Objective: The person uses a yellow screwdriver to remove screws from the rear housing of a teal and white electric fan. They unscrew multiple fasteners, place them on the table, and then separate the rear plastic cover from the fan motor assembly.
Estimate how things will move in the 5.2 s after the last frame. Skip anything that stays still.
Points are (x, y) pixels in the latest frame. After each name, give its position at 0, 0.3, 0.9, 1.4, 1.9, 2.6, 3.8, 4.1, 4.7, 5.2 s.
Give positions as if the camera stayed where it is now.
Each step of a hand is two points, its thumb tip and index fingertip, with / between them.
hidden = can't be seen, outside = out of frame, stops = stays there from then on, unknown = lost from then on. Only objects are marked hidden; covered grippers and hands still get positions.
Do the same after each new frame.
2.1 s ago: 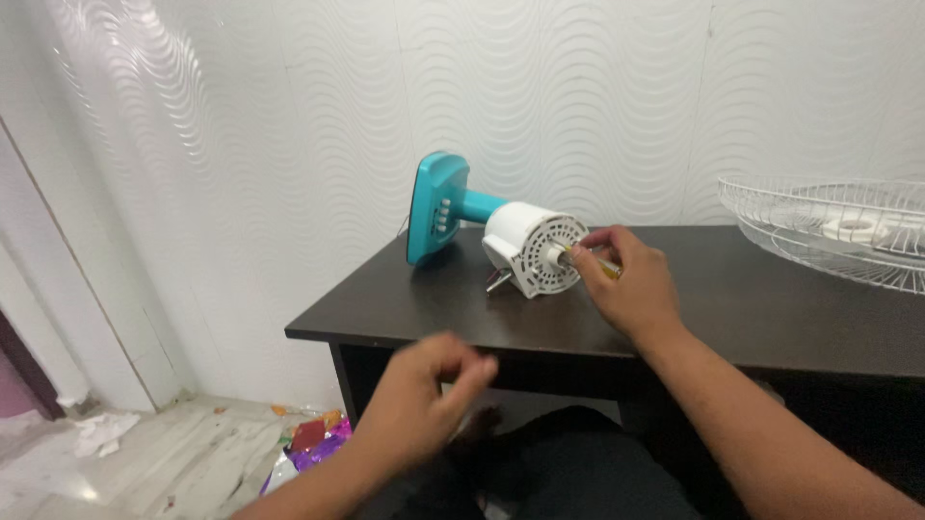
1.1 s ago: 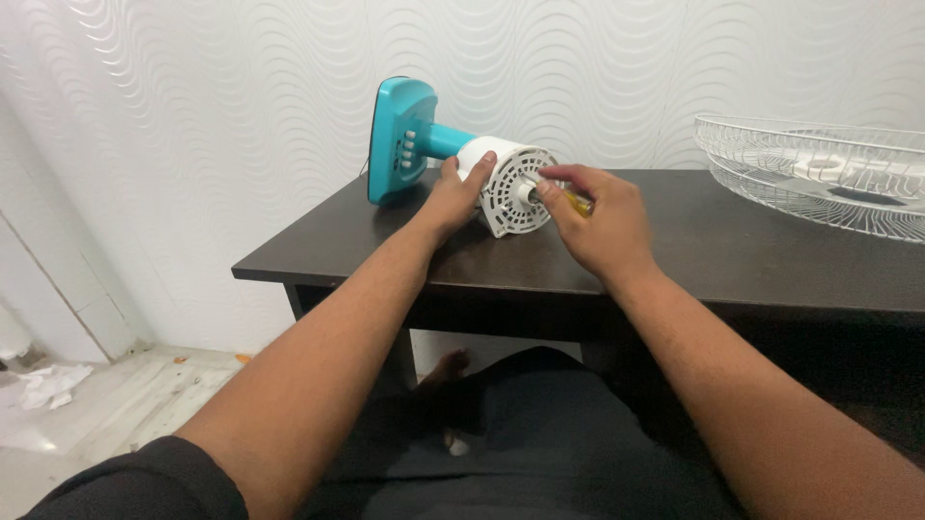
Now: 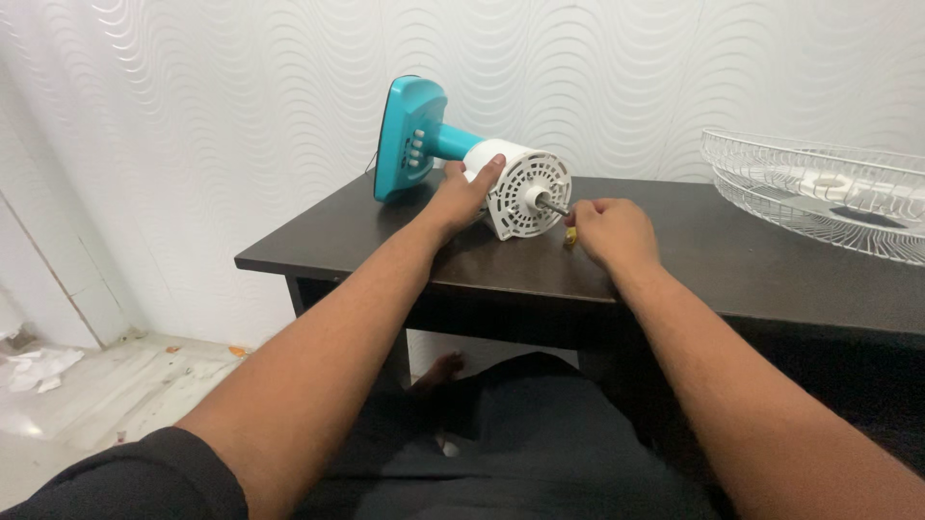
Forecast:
left hand: (500, 159)/(461, 166) (500, 160)/(463, 165) (501, 161)/(463, 168) (510, 170)/(466, 165) stops
right hand: (581, 208)/(580, 219) (544, 176)/(563, 186) (533, 179)/(546, 187) (544, 182)/(554, 180) stops

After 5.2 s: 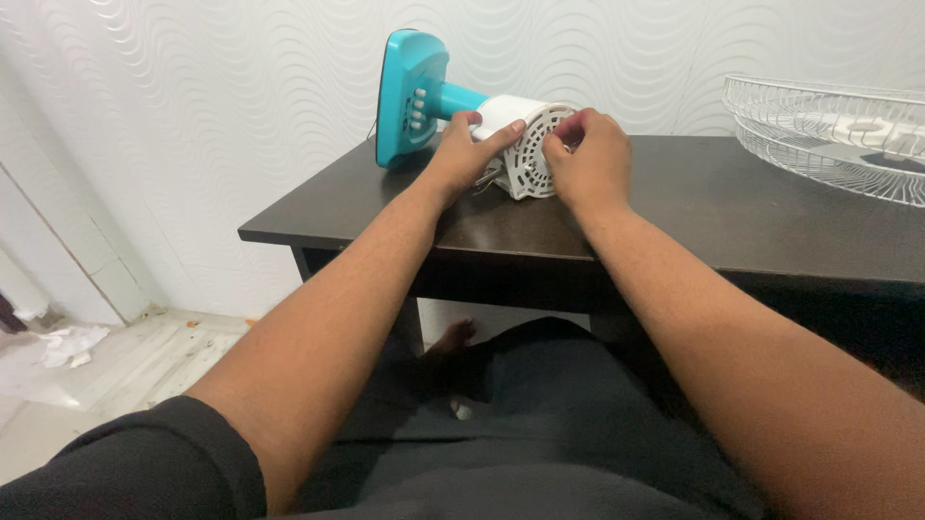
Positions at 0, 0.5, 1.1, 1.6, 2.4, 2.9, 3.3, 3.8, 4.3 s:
left hand: (520, 127)/(474, 118) (518, 126)/(474, 118) (519, 127)/(475, 118) (519, 128)/(475, 119) (502, 129)/(464, 128) (502, 143)/(462, 144) (503, 151)/(466, 151) (491, 142)/(469, 148) (487, 155)/(469, 136)
right hand: (551, 140)/(561, 140) (554, 136)/(562, 130) (553, 134)/(560, 127) (551, 133)/(558, 128) (582, 108)/(578, 107) (579, 114)/(573, 109) (582, 120)/(584, 119) (582, 102)/(599, 106) (589, 104)/(594, 105)

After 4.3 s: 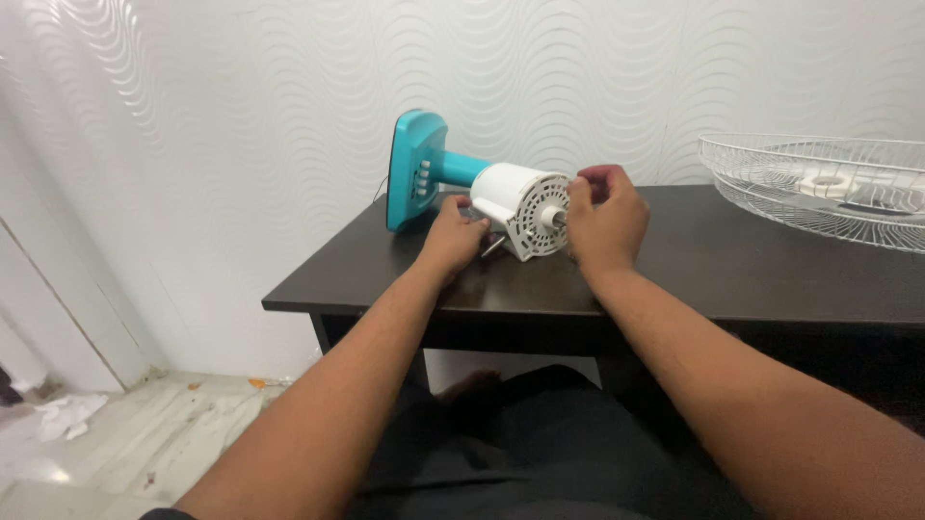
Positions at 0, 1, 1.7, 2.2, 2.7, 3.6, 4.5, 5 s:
small metal screw: (581, 176) hidden hidden (781, 274) (781, 274) hidden hidden hidden
left hand: (489, 218)/(473, 201) (502, 243)/(495, 244) stops
right hand: (580, 180)/(584, 180) (671, 252)/(693, 249) (767, 291)/(811, 285) (706, 292)/(758, 288) (692, 285)/(751, 282) (690, 260)/(747, 252) (702, 264)/(757, 251) (708, 253)/(754, 267)

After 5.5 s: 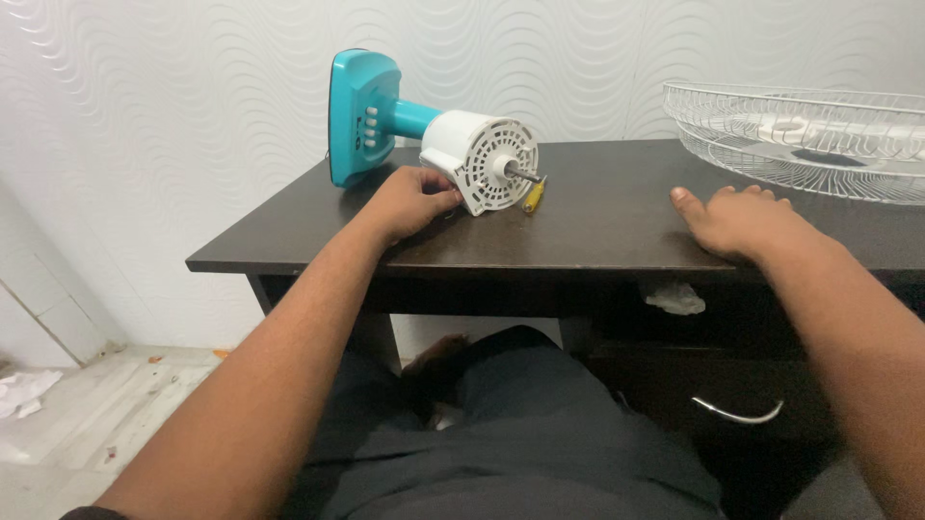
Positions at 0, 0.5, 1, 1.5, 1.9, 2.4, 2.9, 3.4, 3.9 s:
right hand: (680, 195)/(727, 197) (675, 200)/(728, 191) (675, 217)/(714, 198) (677, 223)/(717, 203) (663, 225)/(715, 204) (654, 221)/(707, 201) (648, 217)/(702, 199) (652, 216)/(702, 205) (539, 205)/(560, 189)

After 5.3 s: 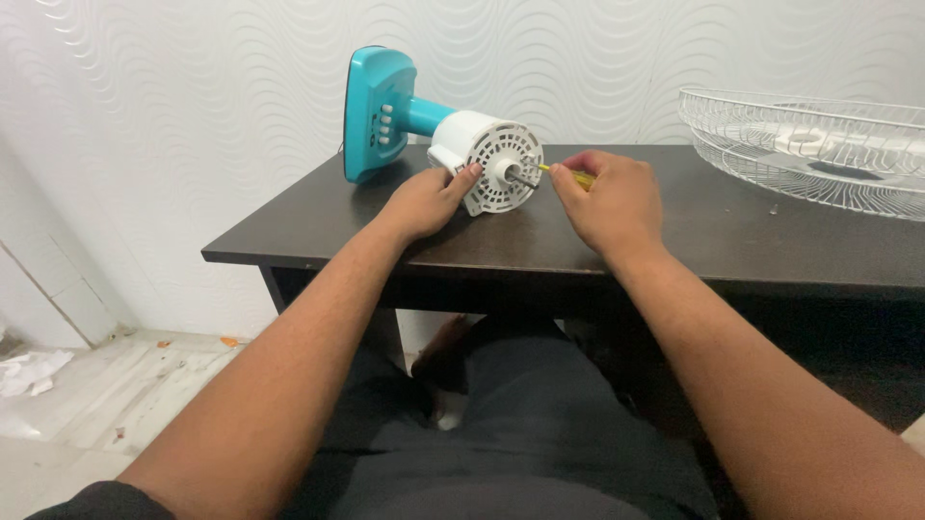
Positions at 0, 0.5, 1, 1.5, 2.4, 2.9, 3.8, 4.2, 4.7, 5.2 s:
right hand: (554, 166)/(568, 169) (552, 161)/(568, 171) (552, 168)/(562, 165) (569, 157)/(575, 175) (565, 149)/(571, 170) (558, 154)/(566, 167) (551, 157)/(553, 158) (549, 176)/(542, 163) (554, 167)/(554, 157) (554, 162)/(561, 156)

